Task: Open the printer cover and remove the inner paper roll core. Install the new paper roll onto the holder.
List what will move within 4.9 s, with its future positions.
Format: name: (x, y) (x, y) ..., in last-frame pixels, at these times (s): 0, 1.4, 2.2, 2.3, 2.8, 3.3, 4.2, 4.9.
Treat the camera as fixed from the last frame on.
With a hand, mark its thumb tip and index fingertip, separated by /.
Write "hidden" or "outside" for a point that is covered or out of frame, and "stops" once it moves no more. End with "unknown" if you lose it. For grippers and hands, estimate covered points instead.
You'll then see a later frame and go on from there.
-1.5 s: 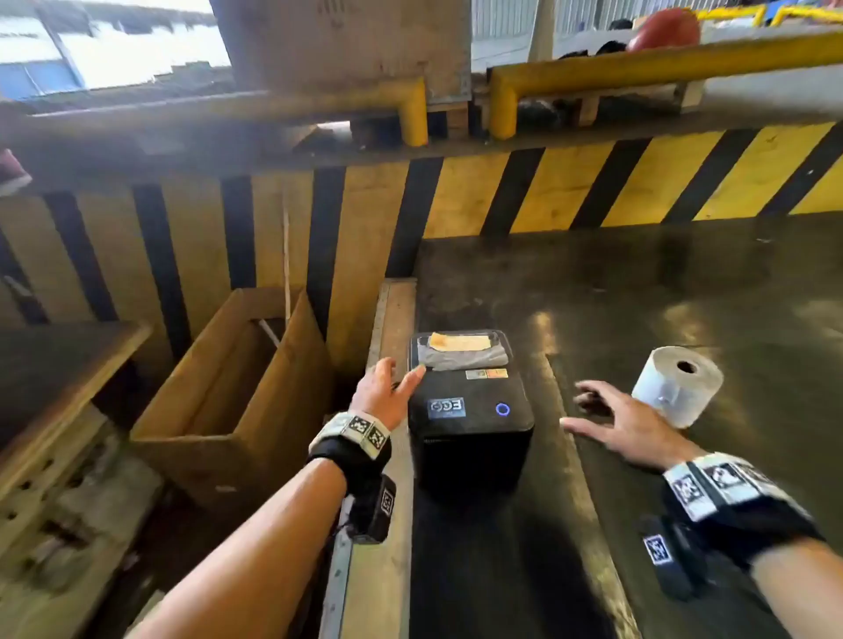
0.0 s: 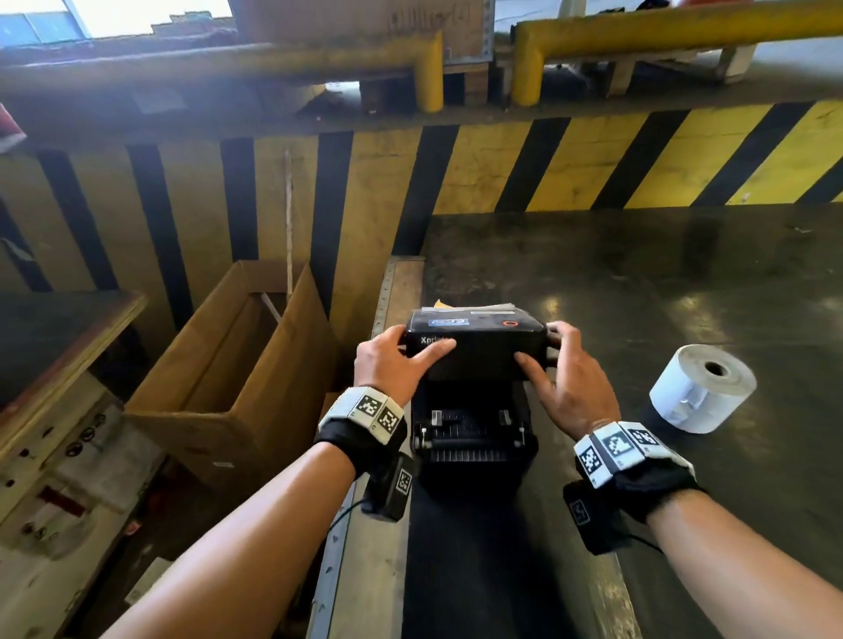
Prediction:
black printer cover: (474, 337) (464, 279) stops
brown cardboard core: hidden (464, 362) (469, 358) (470, 353) (543, 362) (671, 419) (742, 458) (652, 460)
black roll holder spindle: hidden (480, 360) (487, 356) (489, 351) (568, 362) (707, 427) (793, 464) (809, 471)
black holder end disc: hidden (432, 362) (435, 358) (436, 353) (497, 358) (614, 413) (638, 450) hidden
left hand: (451, 339)/(421, 332) (418, 303)/(386, 291) (433, 354)/(435, 352) (435, 347)/(436, 345) (500, 355)/(495, 340) (618, 411)/(605, 388) (671, 474)/(637, 426) (646, 474)/(623, 445)
right hand: (519, 359)/(544, 330) (521, 328)/(537, 304) (511, 361)/(494, 333) (514, 356)/(496, 329) (597, 361)/(588, 345) (741, 433)/(725, 421) (810, 461)/(790, 457) (830, 464)/(814, 466)

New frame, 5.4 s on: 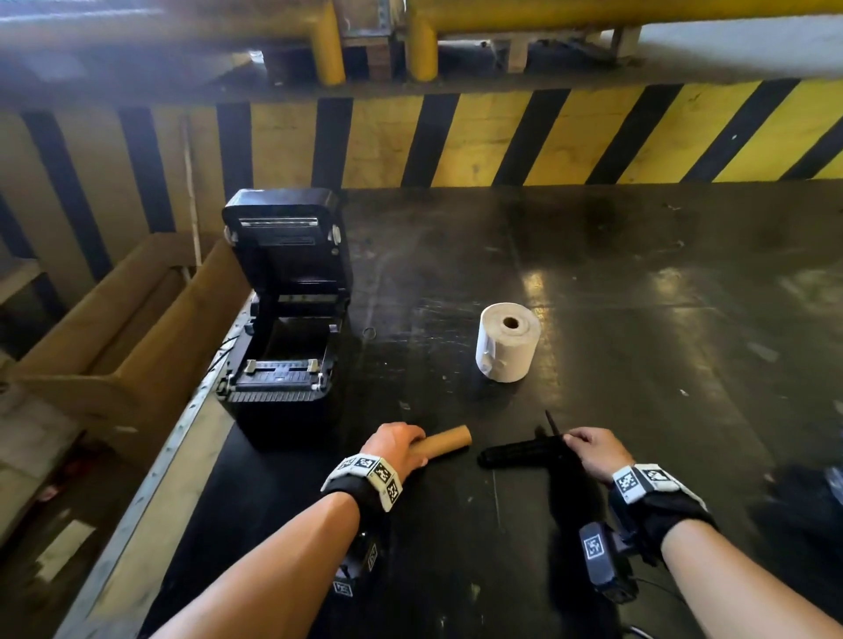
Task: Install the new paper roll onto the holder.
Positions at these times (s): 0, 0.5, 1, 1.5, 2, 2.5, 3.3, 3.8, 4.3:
white paper roll: (507, 341) (507, 341) (501, 339) (501, 329) (491, 303) (472, 320) (466, 366) (481, 367) (481, 367)
small white piece of tape: hidden hidden hidden (504, 327) (493, 316) (479, 302) (551, 368) (557, 381) (561, 382)
left hand: (425, 457)/(424, 434) (442, 392)/(432, 364) (471, 354)/(488, 333) (486, 317)/(474, 299) (489, 297)/(475, 266) (468, 309)/(457, 282) (465, 360)/(456, 334) (483, 365)/(479, 331) (479, 368)/(480, 334)
right hand: (564, 437)/(562, 441) (541, 355)/(551, 352) (478, 338)/(503, 311) (516, 295)/(523, 301) (520, 272)/(503, 291) (475, 295)/(474, 294) (554, 372)/(556, 374) (552, 382)/(568, 384) (551, 433)/(559, 436)

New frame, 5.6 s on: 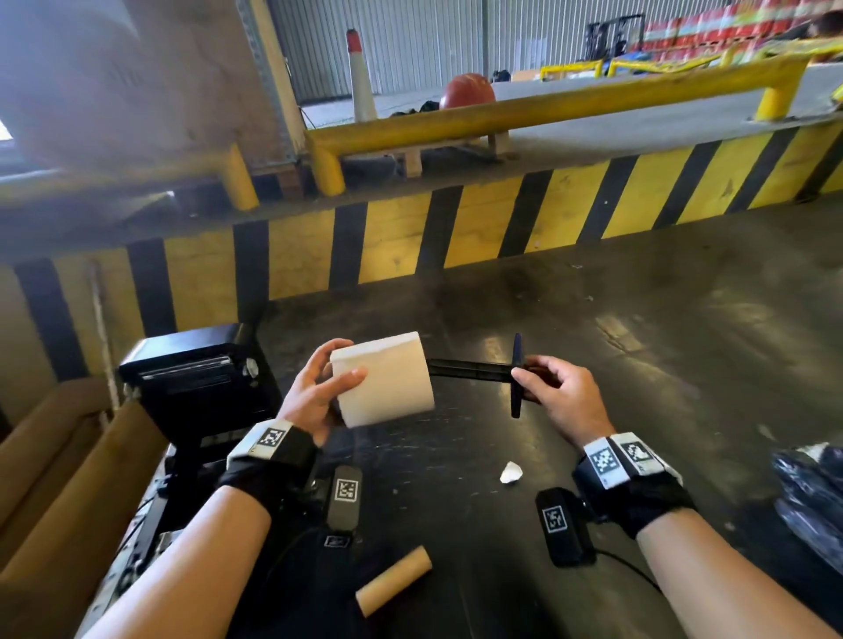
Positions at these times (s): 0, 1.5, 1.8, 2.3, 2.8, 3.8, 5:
black roll holder spindle: (490, 373) (469, 391) (470, 402) (468, 428) (491, 490) (517, 514) (469, 416)
black holder end disc: hidden hidden hidden hidden hidden (374, 550) (373, 401)
white paper roll: (383, 379) (418, 391) (416, 403) (419, 430) (449, 496) (477, 509) (425, 405)
left hand: (365, 374)/(356, 346) (399, 388)/(391, 354) (400, 405)/(390, 367) (398, 437)/(390, 381) (341, 573)/(335, 522) (369, 567)/(364, 548) (363, 391)/(377, 378)
right hand: (512, 371)/(518, 370) (466, 346)/(441, 358) (453, 349)/(432, 370) (435, 402)/(437, 393) (462, 466)/(461, 458) (492, 480)/(490, 481) (447, 379)/(439, 386)

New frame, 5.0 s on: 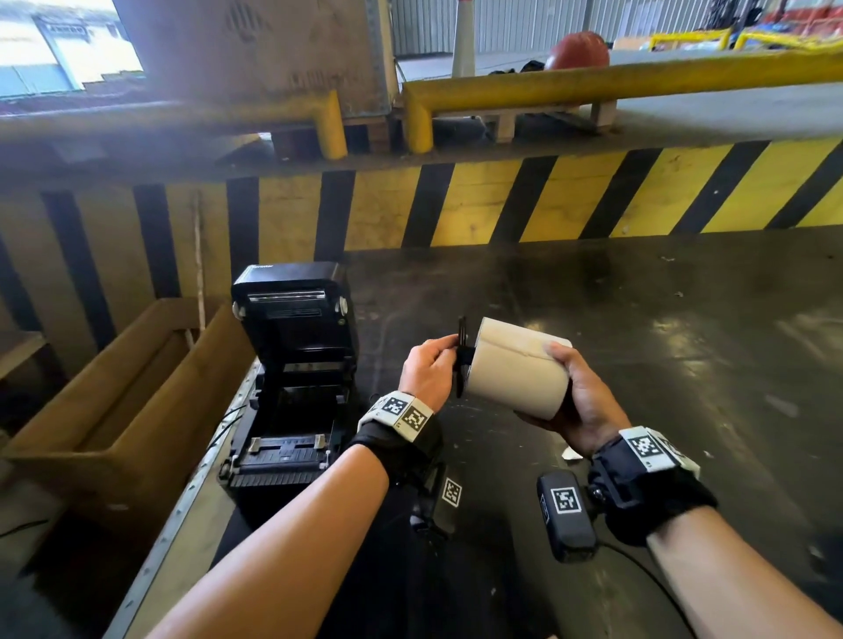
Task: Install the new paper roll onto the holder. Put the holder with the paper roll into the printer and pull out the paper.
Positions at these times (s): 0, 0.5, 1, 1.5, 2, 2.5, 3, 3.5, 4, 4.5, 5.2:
black roll holder spindle: (566, 385) (559, 378) (545, 362) (465, 360) (339, 378) (301, 374) (319, 373) (324, 379) (330, 387) hidden hidden
black holder end disc: (462, 356) (459, 355) (442, 350) (370, 378) (248, 406) (225, 399) (249, 384) (257, 385) (262, 392) hidden hidden
white paper roll: (518, 368) (509, 367) (494, 354) (420, 369) (296, 392) (265, 386) (285, 380) (290, 385) (296, 394) stops
left hand: (455, 344)/(467, 335) (464, 344)/(468, 334) (435, 328)/(450, 330) (386, 353)/(391, 358) (270, 390)/(282, 379) (227, 390)/(246, 384) (253, 385)/(265, 366) (261, 398)/(259, 364) (267, 402)/(267, 369) (271, 408)/(268, 374) (265, 421)/(263, 421)
right hand: (546, 346)/(534, 352) (531, 344)/(526, 343) (516, 332)/(511, 327) (432, 346)/(432, 325) (288, 368)/(312, 351) (298, 366)/(295, 370) (322, 367)/(327, 365) (329, 390)/(333, 373) (339, 396)/(338, 378) (304, 396)/(336, 405) (316, 416)/(327, 422)

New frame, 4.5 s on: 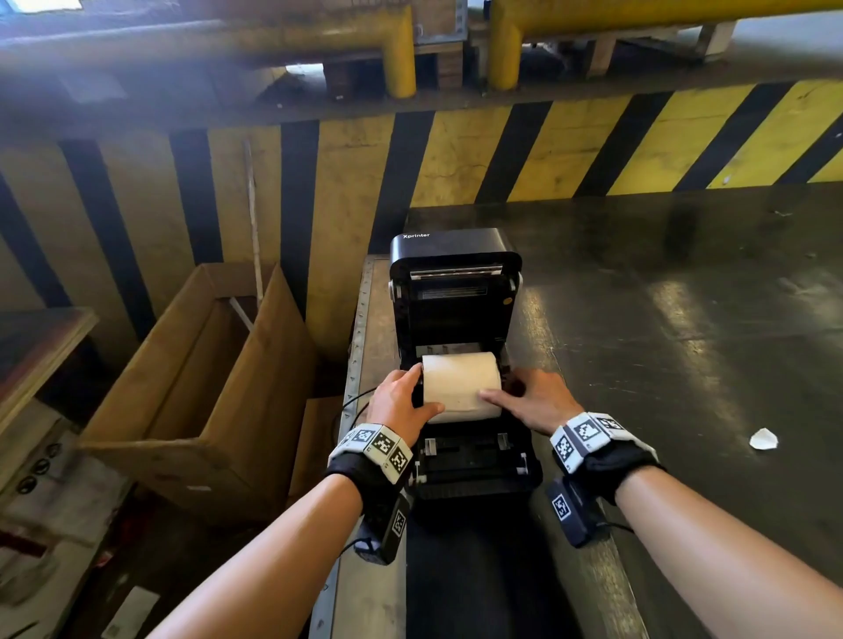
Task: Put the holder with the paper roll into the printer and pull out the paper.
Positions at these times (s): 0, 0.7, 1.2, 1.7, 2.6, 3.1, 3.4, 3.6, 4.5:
left hand: (442, 403)/(423, 361) (439, 418)/(429, 417) (438, 426)/(432, 431) (436, 429)/(426, 429) (435, 428)/(430, 429) (436, 424)/(431, 425) (440, 424)/(431, 429) (441, 424)/(432, 426) (435, 432)/(421, 426)
right hand: (481, 389)/(503, 395) (495, 410)/(502, 415) (495, 421)/(498, 420) (491, 425)/(495, 425) stops

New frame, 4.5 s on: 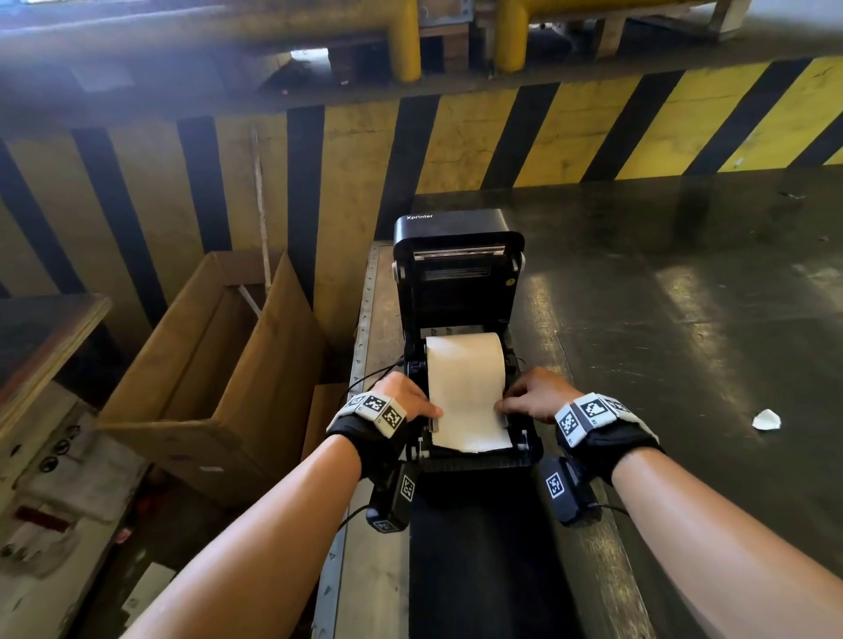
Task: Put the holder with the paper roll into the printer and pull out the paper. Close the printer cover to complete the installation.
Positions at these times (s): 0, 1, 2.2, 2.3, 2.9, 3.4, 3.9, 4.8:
black printer cover: (458, 269) (458, 269) (458, 269) (458, 269) (458, 269) (458, 269) (459, 263) (476, 357)
left hand: (441, 411)/(427, 406) (455, 455)/(450, 439) (463, 494)/(457, 487) (462, 499)/(459, 491) (465, 537)/(452, 518) (406, 254)/(383, 245) (418, 220)/(401, 228) (456, 388)/(425, 359)
right hand: (493, 405)/(502, 407) (488, 447)/(489, 444) (521, 496)/(519, 491) (523, 498)/(521, 493) (519, 529)/(520, 522) (531, 283)/(534, 282) (497, 212)/(506, 212) (523, 408)/(541, 345)

